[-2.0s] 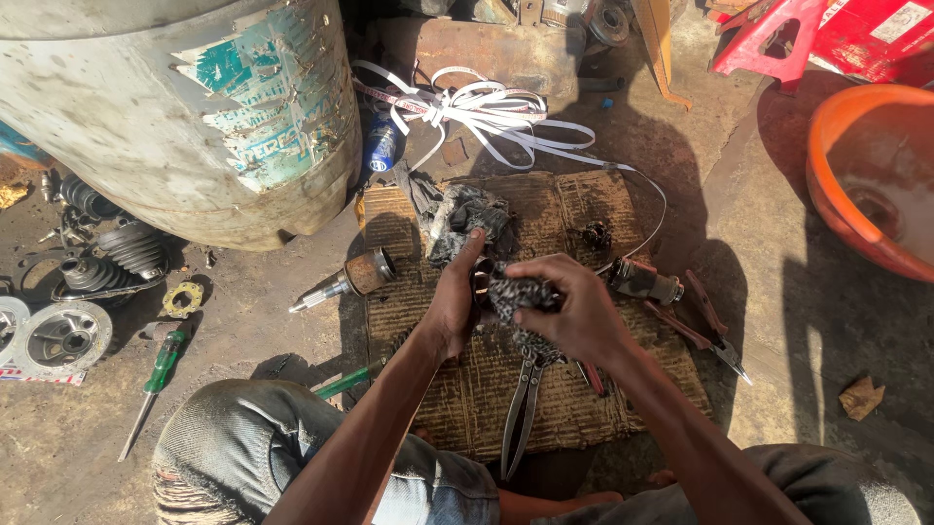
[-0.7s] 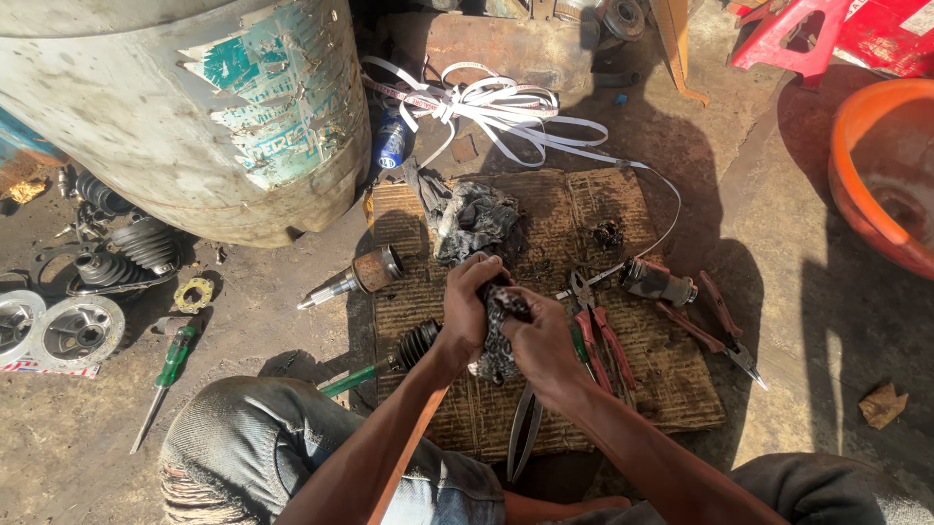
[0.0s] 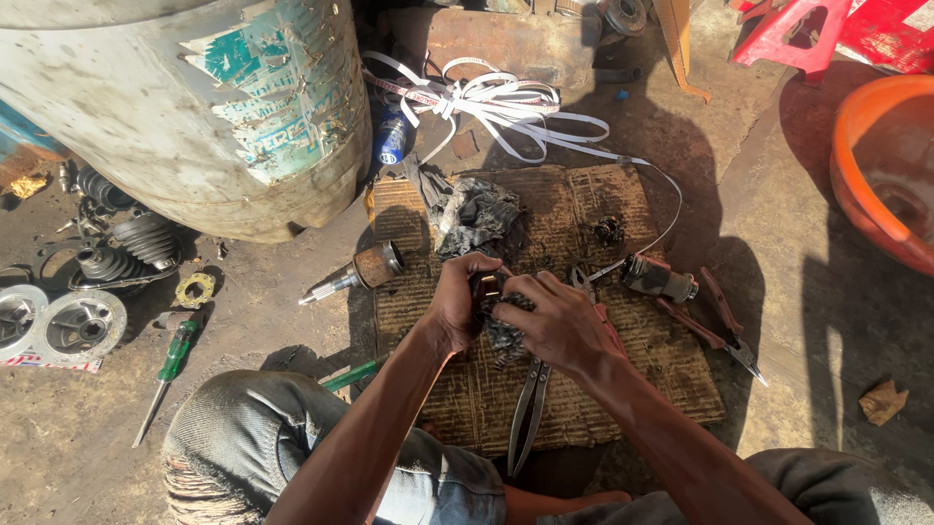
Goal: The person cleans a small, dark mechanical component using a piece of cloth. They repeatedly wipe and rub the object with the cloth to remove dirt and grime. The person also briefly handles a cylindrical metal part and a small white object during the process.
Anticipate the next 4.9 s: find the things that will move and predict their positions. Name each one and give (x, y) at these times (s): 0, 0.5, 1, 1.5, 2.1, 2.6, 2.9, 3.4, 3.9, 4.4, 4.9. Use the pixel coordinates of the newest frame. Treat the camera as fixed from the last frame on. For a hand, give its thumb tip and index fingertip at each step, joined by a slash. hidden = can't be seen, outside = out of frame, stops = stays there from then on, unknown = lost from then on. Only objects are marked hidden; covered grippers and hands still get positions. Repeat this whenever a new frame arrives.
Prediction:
leopard-print cloth rag: (504, 328) (547, 308) (500, 327) (503, 331) (520, 311) (510, 320) (503, 323) (499, 343) (501, 328) (518, 297) (538, 305)
dark metal bearing cage ring: (486, 287) (470, 280) (496, 289) (492, 295) (495, 276) (501, 288) (496, 293) (503, 285) (500, 282) (492, 290) (490, 266)
left hand: (492, 257)/(508, 274) (453, 252)/(490, 252) (501, 268)/(512, 272) (498, 264)/(507, 280) (497, 236)/(515, 259) (502, 256)/(520, 273) (504, 255)/(513, 281) (507, 259)/(516, 280) (501, 251)/(511, 275) (502, 254)/(521, 274) (471, 228)/(514, 248)
right hand: (523, 314)/(501, 313) (574, 302)/(552, 278) (502, 326)/(492, 308) (516, 317)/(501, 314) (537, 299)/(519, 281) (502, 313)/(496, 291) (529, 319)/(502, 304) (511, 322)/(500, 305) (504, 311)/(496, 290) (520, 285)/(532, 280) (557, 278)/(545, 264)

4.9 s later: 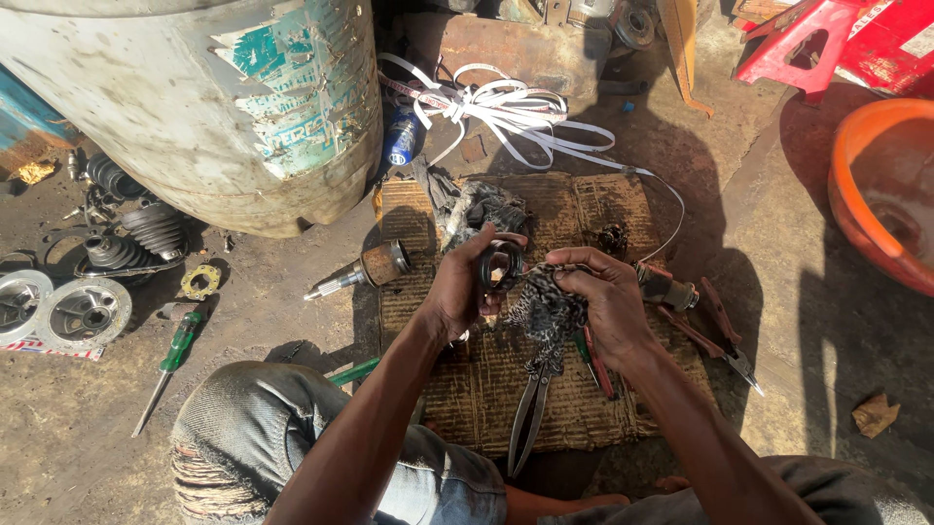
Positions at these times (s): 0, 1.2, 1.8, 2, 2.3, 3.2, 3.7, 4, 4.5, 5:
leopard-print cloth rag: (546, 306) (543, 304) (538, 295) (543, 296) (536, 301) (559, 289) (540, 280) (572, 285) (532, 347) (545, 289)
dark metal bearing cage ring: (501, 265) (509, 289) (522, 294) (527, 299) (516, 292) (507, 281) (524, 305) (571, 266) (561, 272) (550, 279)
left hand: (484, 228)/(524, 250) (509, 251)/(520, 290) (518, 263)/(528, 276) (523, 272)/(533, 292) (514, 264)/(531, 296) (496, 245)/(536, 284) (515, 268)/(527, 312) (548, 297)/(545, 318) (546, 273)/(540, 267) (513, 244)/(526, 291)
right hand: (565, 280)/(553, 267) (538, 273)/(547, 267) (524, 306)/(536, 282) (524, 308)/(540, 279) (531, 295)/(543, 273) (575, 255)/(602, 233) (539, 308)/(537, 258) (572, 270)/(578, 255) (543, 284)/(536, 298) (537, 288)/(547, 264)

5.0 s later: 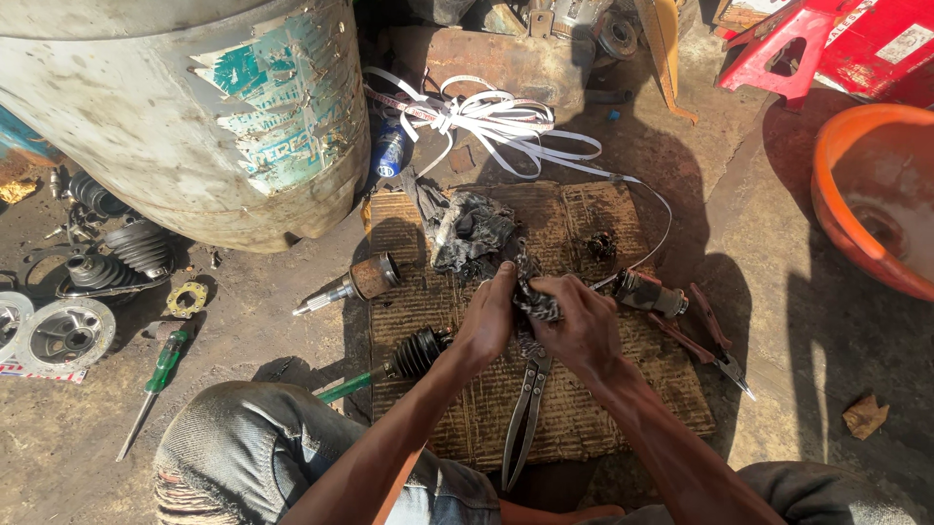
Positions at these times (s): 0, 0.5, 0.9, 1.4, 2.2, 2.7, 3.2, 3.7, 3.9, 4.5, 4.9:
leopard-print cloth rag: (534, 303) (538, 294) (531, 307) (579, 264) (526, 325) (509, 357) (491, 346) (487, 351) (533, 295) (496, 310) (493, 302)
dark metal bearing cage ring: (539, 293) (527, 301) (519, 309) (469, 278) (516, 284) (507, 294) (495, 284) (494, 289) (486, 298) hidden hidden
left hand: (501, 259)/(515, 305) (508, 272)/(511, 308) (502, 267)/(514, 303) (459, 255)/(502, 258) (509, 272)/(515, 300) (512, 277)/(518, 287) (493, 266)/(501, 284) (486, 268)/(502, 283) (484, 268)/(495, 293) (487, 268)/(507, 275) (486, 267)/(510, 283)
right hand: (526, 302)/(535, 278) (521, 325)/(526, 301) (523, 306)/(532, 286) (590, 267)/(610, 268) (522, 301)/(531, 289) (519, 314)/(519, 315) (494, 331)/(492, 313) (506, 334)/(486, 310) (545, 303)/(519, 291) (512, 304)/(505, 303) (506, 338)/(485, 326)

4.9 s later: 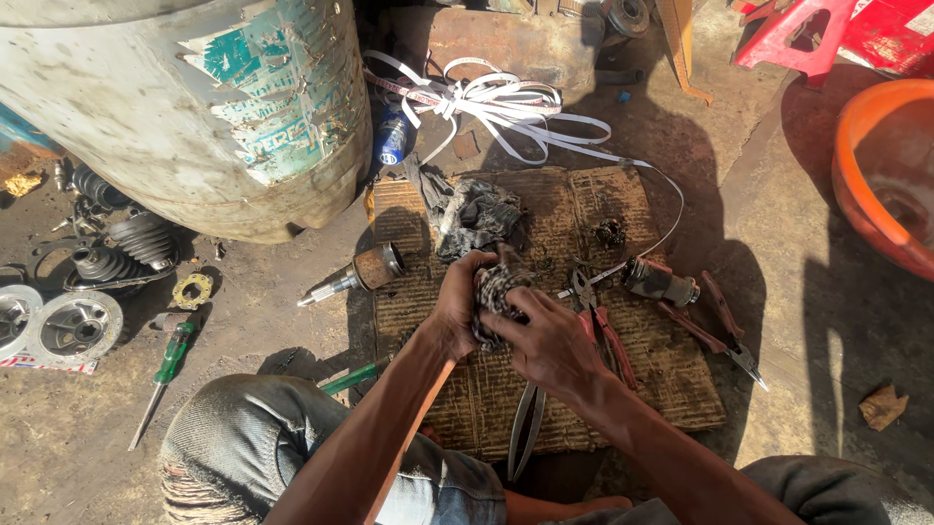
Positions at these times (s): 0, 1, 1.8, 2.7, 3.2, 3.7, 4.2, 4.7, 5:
leopard-print cloth rag: (499, 292) (545, 263) (546, 279) (537, 296) (530, 298) (580, 264) (532, 291) (582, 244) (540, 262)
dark metal bearing cage ring: hidden (504, 303) (532, 320) (515, 333) (499, 284) (500, 284) (503, 291) (493, 284) (499, 288)
left hand: (492, 256)/(516, 273) (499, 267)/(503, 306) (525, 279)/(548, 292) (526, 291)/(548, 296) (485, 255)/(514, 271) (488, 246)/(519, 264) (498, 262)/(513, 284) (484, 246)/(516, 266) (493, 243)/(522, 265)
right hand: (512, 328)/(491, 316) (573, 245)/(580, 229) (557, 257)/(562, 253) (545, 259)/(545, 249) (512, 312)/(524, 291) (588, 249)/(600, 240) (528, 304)/(537, 292) (598, 230)/(593, 231) (537, 292)/(542, 283)

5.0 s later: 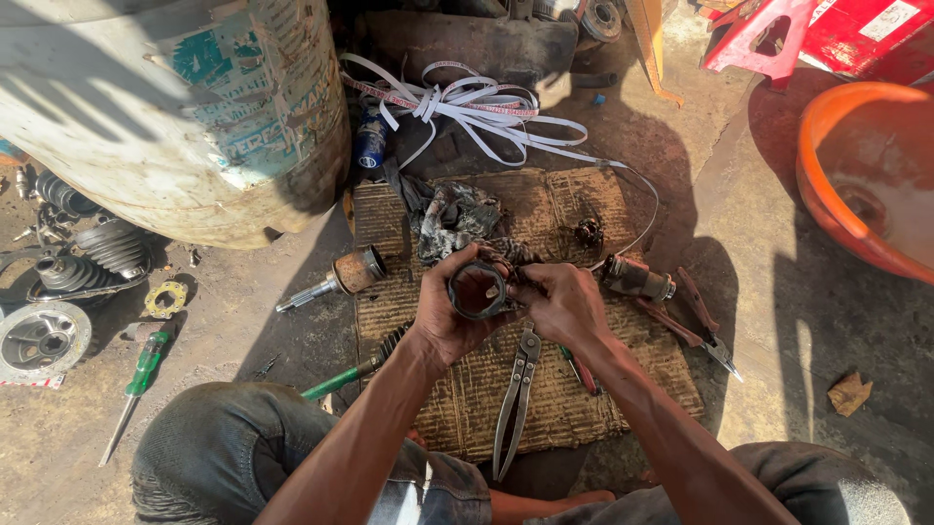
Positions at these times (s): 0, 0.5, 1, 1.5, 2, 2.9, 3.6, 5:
leopard-print cloth rag: (517, 262) (519, 278) (517, 290) (497, 313) (487, 325) (510, 278) (510, 328) (511, 304)
dark metal bearing cage ring: (476, 289) (459, 279) (477, 295) (469, 285) (489, 298) hidden (525, 304) hidden
left hand: (469, 244)/(498, 265) (447, 242)/(479, 261) (460, 241)/(504, 287) (441, 232)/(492, 267) (458, 244)/(499, 271) (519, 265)/(506, 276) (505, 256)/(499, 279) (501, 284)/(518, 294)
right hand: (514, 292)/(519, 283) (537, 264)/(542, 262) (536, 265)/(530, 253) (510, 314)/(497, 296) (485, 347)/(487, 263) (516, 288)/(492, 312) (532, 273)/(521, 290) (497, 296)/(505, 293)

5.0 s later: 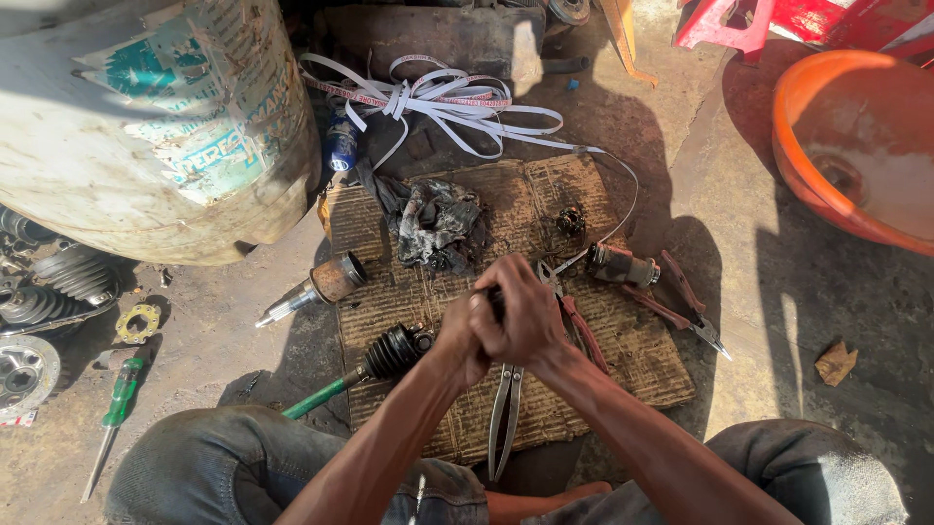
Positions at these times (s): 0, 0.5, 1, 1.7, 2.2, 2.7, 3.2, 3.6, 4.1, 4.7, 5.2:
leopard-print cloth rag: (493, 302) (442, 271) (469, 274) (493, 303) (529, 283) (508, 314) (504, 316) (505, 318) (497, 295) (507, 239) (480, 290)
left hand: (482, 281)/(500, 291) (421, 243)/(431, 239) (441, 262)/(461, 261) (479, 280)/(508, 292) (386, 247)/(371, 262) (163, 368)/(166, 335) (150, 362)/(156, 340) (189, 331)/(195, 319) (371, 289)/(360, 287) (467, 231)/(472, 241) (453, 234)/(490, 254)
right hand: (477, 296)/(486, 291) (583, 316)/(600, 295) (523, 307)/(532, 272) (490, 296)/(483, 274) (535, 285)/(519, 265) (509, 324)/(496, 304) (502, 328)/(492, 307) (501, 330)/(492, 307) (503, 264)/(518, 290) (551, 221)/(568, 242) (491, 260)/(477, 235)

